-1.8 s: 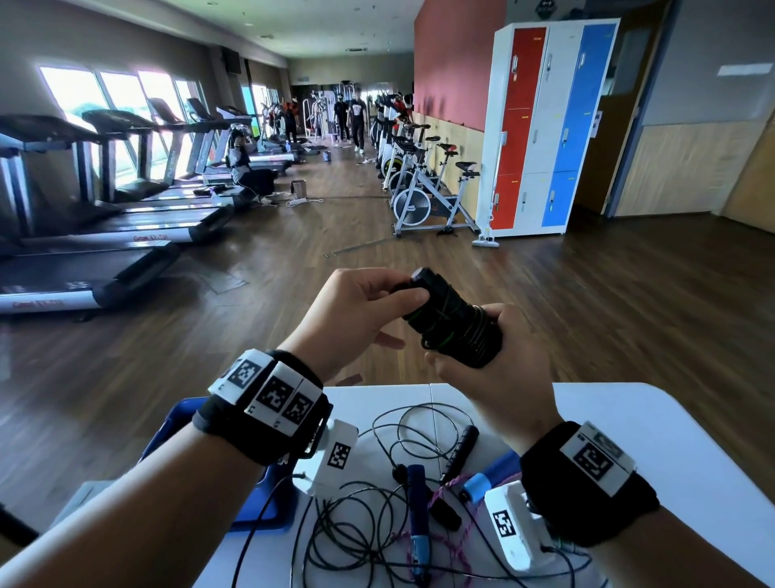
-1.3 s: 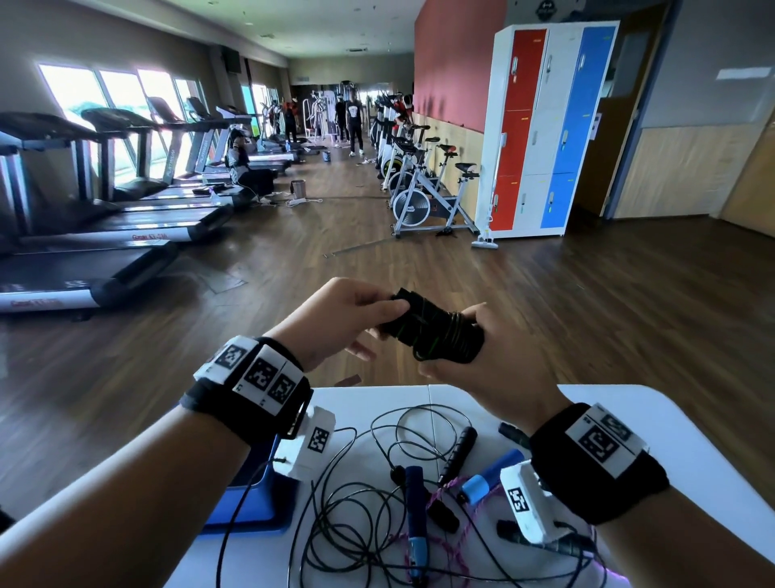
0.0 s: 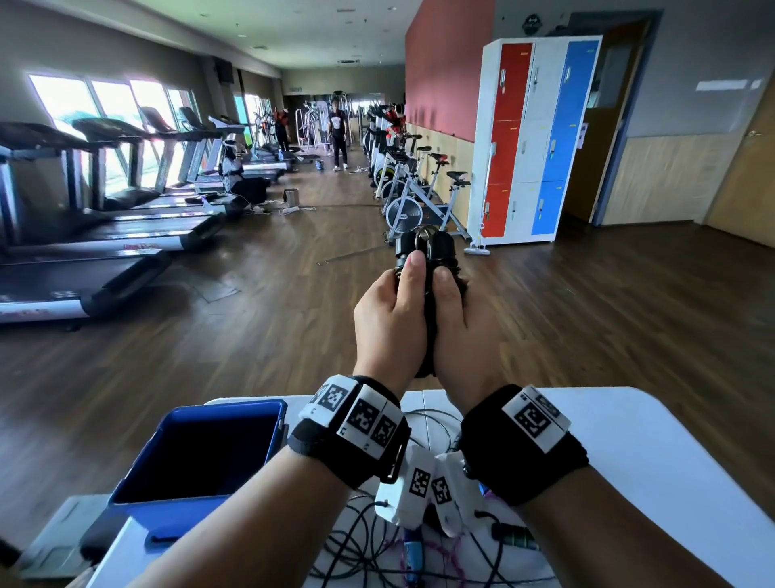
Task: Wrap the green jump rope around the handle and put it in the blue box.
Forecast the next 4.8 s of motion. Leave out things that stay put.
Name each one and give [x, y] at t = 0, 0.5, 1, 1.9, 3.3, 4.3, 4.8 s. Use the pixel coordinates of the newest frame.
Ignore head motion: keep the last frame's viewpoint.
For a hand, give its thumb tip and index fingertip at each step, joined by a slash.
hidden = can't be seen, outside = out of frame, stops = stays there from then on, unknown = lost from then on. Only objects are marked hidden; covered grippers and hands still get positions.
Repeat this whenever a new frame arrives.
coiled black jump rope: [429, 291] [420, 324] [429, 314] [416, 338] hidden hidden hidden
left hand: [413, 253]/[423, 296] [414, 272]/[418, 284] [418, 265]/[414, 246] [399, 318]/[403, 302] unknown
right hand: [444, 271]/[419, 289] [429, 286]/[430, 321] [441, 266]/[413, 287] [419, 328]/[423, 314] unknown

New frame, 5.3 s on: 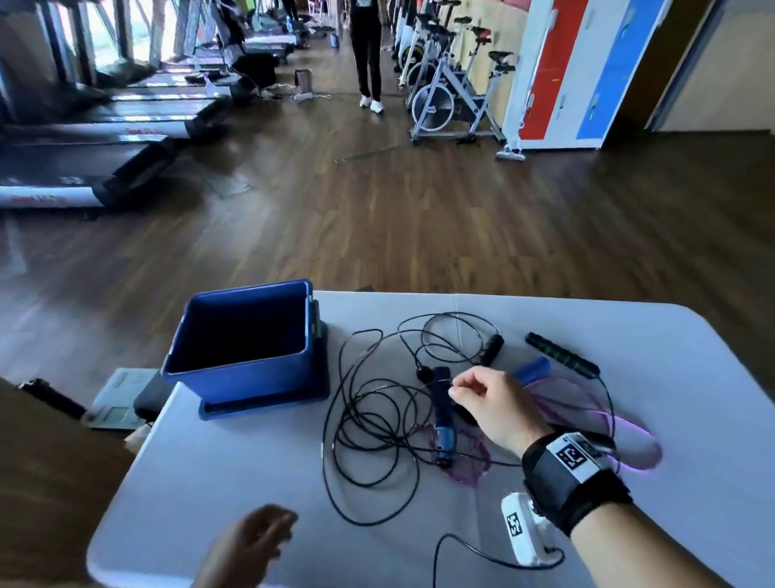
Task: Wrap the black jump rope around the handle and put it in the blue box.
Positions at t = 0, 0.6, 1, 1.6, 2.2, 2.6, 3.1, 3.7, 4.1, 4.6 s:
jump rope with green-striped black handles: [563, 356] [563, 356] [563, 356] [556, 363] [595, 361] [608, 381] [614, 346] [543, 316] [543, 304] [582, 318]

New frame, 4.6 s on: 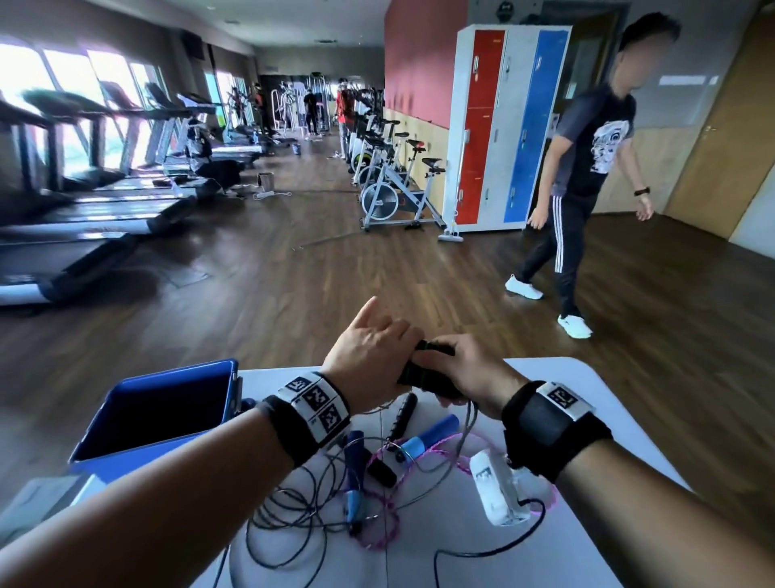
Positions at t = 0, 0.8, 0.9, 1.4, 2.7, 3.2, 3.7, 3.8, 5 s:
jump rope with green-striped black handles: [429, 370] [423, 349] [423, 347] [349, 293] [394, 318] [391, 308] [393, 289] [391, 290] [426, 296]
left hand: [416, 383]/[416, 340] [439, 381]/[417, 326] [438, 375]/[415, 321] [358, 313]/[344, 270] [393, 340]/[394, 281] [386, 329]/[387, 285] [392, 310]/[380, 267] [391, 310]/[378, 268] [419, 318]/[406, 272]
right hand: [413, 356]/[419, 367] [453, 357]/[455, 346] [446, 346]/[454, 344] [484, 301]/[500, 321] [340, 261]/[351, 282] [434, 247]/[435, 259] [399, 324]/[398, 351] [396, 331]/[401, 355] [424, 248]/[442, 263]

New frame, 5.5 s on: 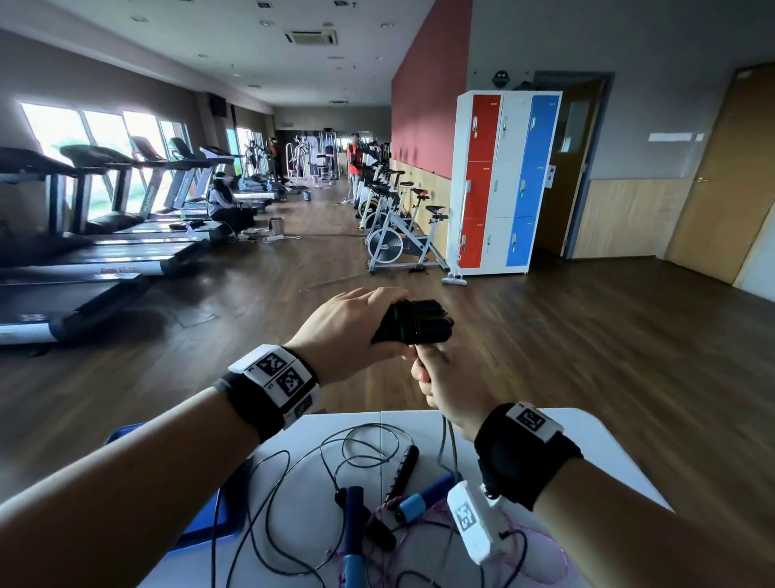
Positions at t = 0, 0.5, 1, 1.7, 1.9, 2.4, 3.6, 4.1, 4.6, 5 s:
jump rope with green-striped black handles: [412, 323] [401, 324] [408, 335] [440, 333] [429, 327] [434, 320] [391, 316] [421, 336] [438, 328] [421, 330]
left hand: [409, 352]/[400, 299] [404, 345]/[398, 298] [406, 362]/[398, 311] [435, 360]/[420, 307] [429, 355]/[414, 303] [434, 346]/[420, 293] [389, 336]/[372, 299] [411, 355]/[400, 309] [421, 348]/[415, 299] [412, 351]/[401, 308]
right hand: [419, 341]/[416, 364] [403, 361]/[417, 381] [412, 305]/[427, 318] [427, 292]/[441, 309] [437, 339]/[444, 340] [445, 311]/[434, 362] [417, 330]/[423, 352] [432, 270]/[445, 276] [441, 313]/[445, 328] [417, 366]/[412, 385]

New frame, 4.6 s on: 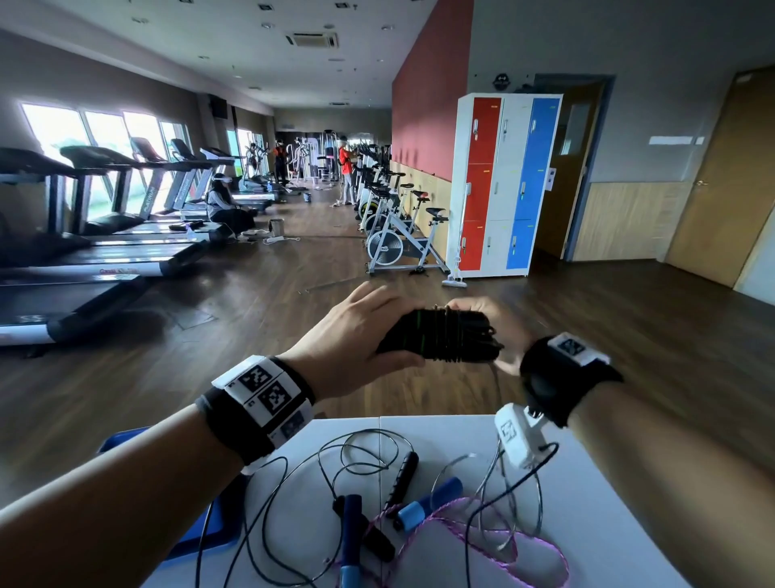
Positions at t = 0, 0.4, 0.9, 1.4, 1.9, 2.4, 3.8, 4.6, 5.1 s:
jump rope with green-striped black handles: [440, 336] [422, 338] [407, 338] [432, 353] [444, 332] [424, 321] [440, 350] [420, 287] [421, 291]
left hand: [422, 357]/[415, 306] [412, 359]/[401, 314] [407, 364]/[401, 320] [415, 376]/[417, 331] [422, 361]/[419, 311] [410, 349]/[399, 306] [421, 372]/[418, 332] [401, 308]/[393, 277] [403, 316]/[396, 285]
right hand: [442, 319]/[446, 335] [417, 375]/[413, 394] [425, 346]/[440, 368] [431, 295]/[441, 299] [441, 296]/[447, 306] [408, 364]/[412, 381] [427, 305]/[453, 289] [428, 404]/[413, 415] [440, 386]/[435, 354]

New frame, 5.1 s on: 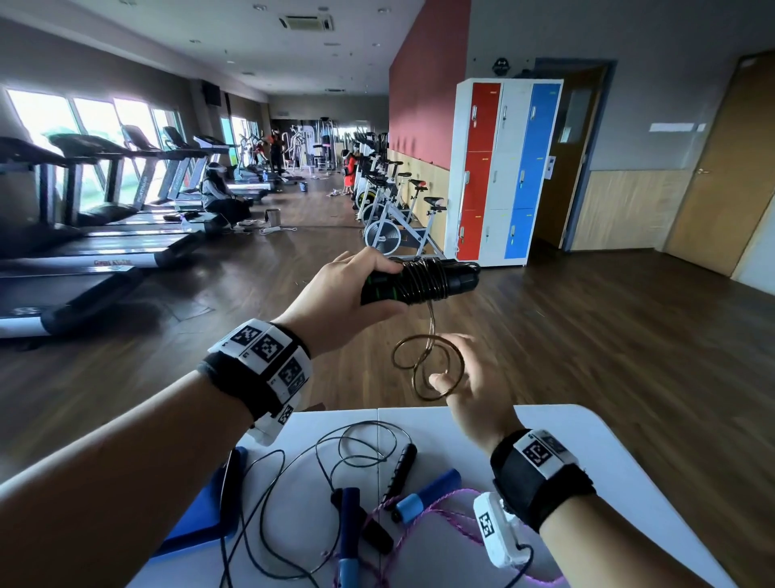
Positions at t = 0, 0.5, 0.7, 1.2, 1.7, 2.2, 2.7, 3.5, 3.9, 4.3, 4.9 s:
jump rope with green-striped black handles: [419, 281] [415, 279] [406, 284] [387, 248] [409, 288] [440, 307] [424, 303] [441, 303] [434, 315] [410, 320] [444, 352]
left hand: [400, 307]/[393, 275] [399, 301]/[391, 269] [389, 304]/[381, 275] [377, 270]/[360, 242] [395, 309]/[388, 277] [420, 328]/[414, 290] [410, 331]/[392, 291] [423, 328]/[411, 292] [410, 336]/[409, 301] [395, 344]/[393, 300] [417, 372]/[421, 331]
right hand: [439, 380]/[434, 346] [516, 331]/[466, 329] [470, 328]/[464, 332] [440, 482]/[442, 519] [472, 384]/[468, 398] [441, 342]/[458, 323] [400, 337]/[392, 347] [418, 338]/[406, 356] [413, 348]/[405, 365] [414, 356]/[425, 370] [429, 273]/[443, 281]

